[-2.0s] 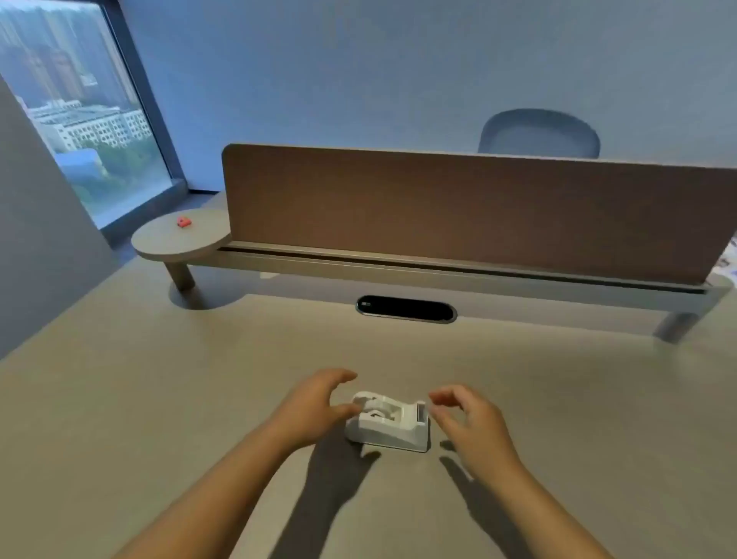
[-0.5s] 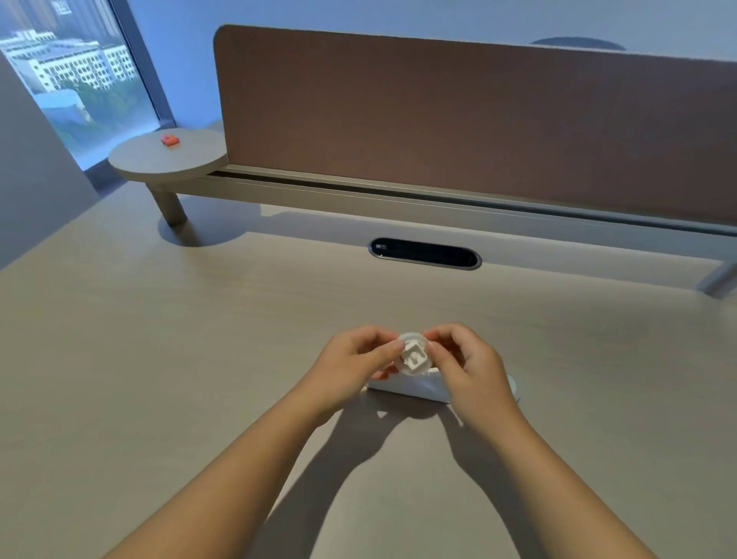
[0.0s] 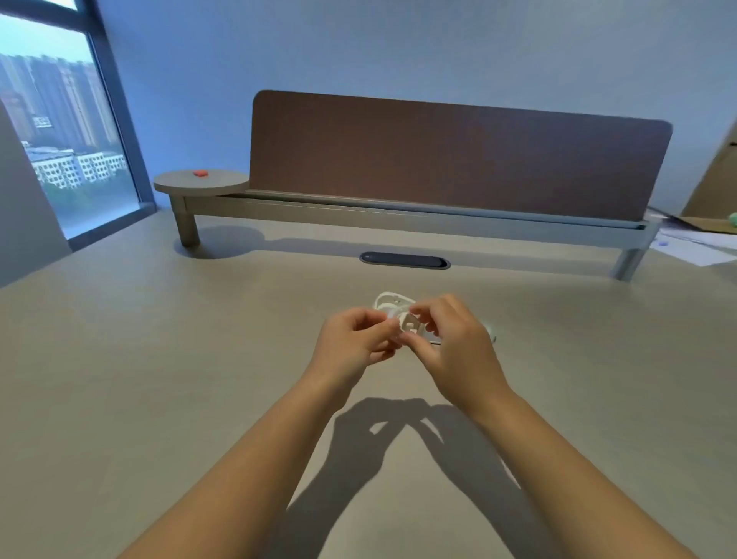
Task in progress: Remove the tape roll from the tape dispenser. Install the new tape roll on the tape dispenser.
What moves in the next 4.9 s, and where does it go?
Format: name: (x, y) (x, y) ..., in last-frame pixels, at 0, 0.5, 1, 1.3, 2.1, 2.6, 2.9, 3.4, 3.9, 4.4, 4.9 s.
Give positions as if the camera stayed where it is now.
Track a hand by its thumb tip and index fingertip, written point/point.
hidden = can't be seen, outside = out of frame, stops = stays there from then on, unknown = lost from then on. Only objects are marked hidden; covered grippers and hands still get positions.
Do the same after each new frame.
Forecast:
thin white used tape roll: (408, 322) (420, 340) (429, 335) (424, 358) stops
white square spindle core: (411, 324) (426, 338) (468, 317) (480, 325) (544, 339) (493, 316) (450, 313) (438, 306) (433, 309) (439, 316) (434, 320)
full clear tape roll: (489, 334) hidden hidden hidden (488, 335) (465, 317) (439, 314) (429, 305) (431, 307) (437, 314) (433, 320)
left hand: (400, 316)/(405, 321) (416, 325)/(427, 335) (417, 319)/(420, 307) (414, 339)/(415, 339) (473, 331)/(474, 329) (461, 314)/(477, 319) (431, 309)/(450, 314) (430, 302)/(437, 305) (422, 295)/(439, 298) (435, 307)/(439, 302) (430, 320)/(431, 314)
right hand: (393, 324)/(403, 308) (411, 351)/(421, 333) (466, 316)/(473, 311) (479, 324)/(482, 314) (535, 342)/(540, 328) (486, 316)/(494, 303) (447, 312)/(447, 298) (433, 301)/(434, 295) (439, 295)/(443, 277) (437, 314)/(432, 304) (428, 320)/(428, 309)

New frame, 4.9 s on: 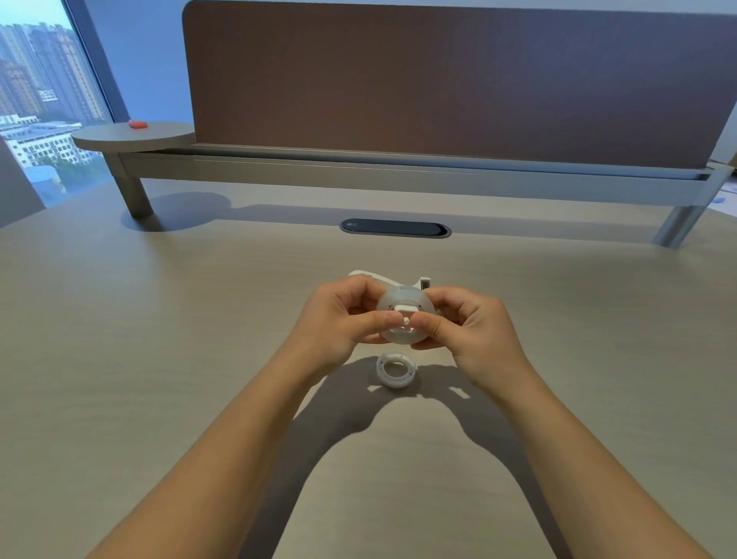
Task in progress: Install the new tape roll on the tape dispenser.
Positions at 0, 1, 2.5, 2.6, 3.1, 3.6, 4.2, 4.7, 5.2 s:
white square spindle core: (407, 317) (397, 310) (371, 279) (373, 284) stops
full clear tape roll: (407, 315) (397, 320) (375, 271) (377, 277) stops
left hand: (404, 315)/(403, 308) (389, 295)/(407, 306) (368, 258)/(372, 252) (370, 263)/(374, 258) (364, 258)/(372, 257) (366, 268)/(371, 264) (359, 282)/(359, 266) stops
right hand: (401, 314)/(399, 300) (411, 317)/(396, 301) (389, 294)/(396, 271) (387, 294)/(394, 272) (380, 286)/(385, 273) (380, 290)/(384, 277) (371, 263)/(373, 269) (420, 261)/(399, 260) (424, 259)/(425, 274)

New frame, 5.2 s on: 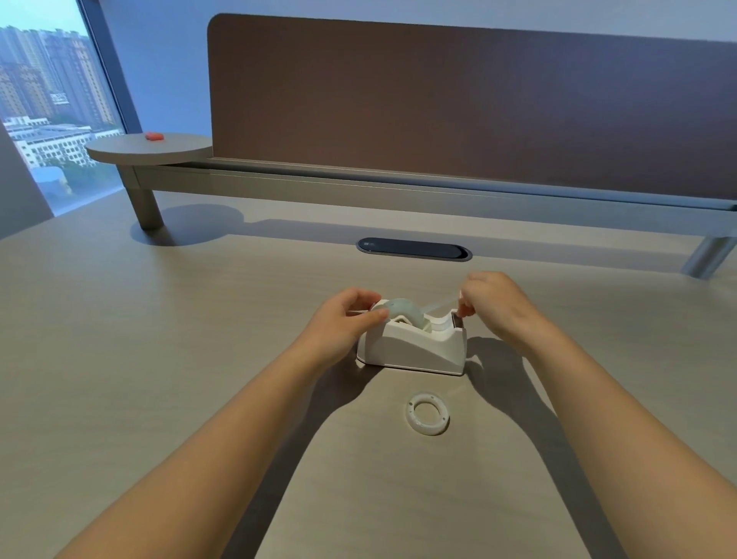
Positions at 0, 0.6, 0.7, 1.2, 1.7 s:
right hand: (456, 291)/(458, 307) (456, 308)/(477, 322) (454, 312)/(475, 328) (453, 324)/(463, 342) (456, 329)/(459, 340)

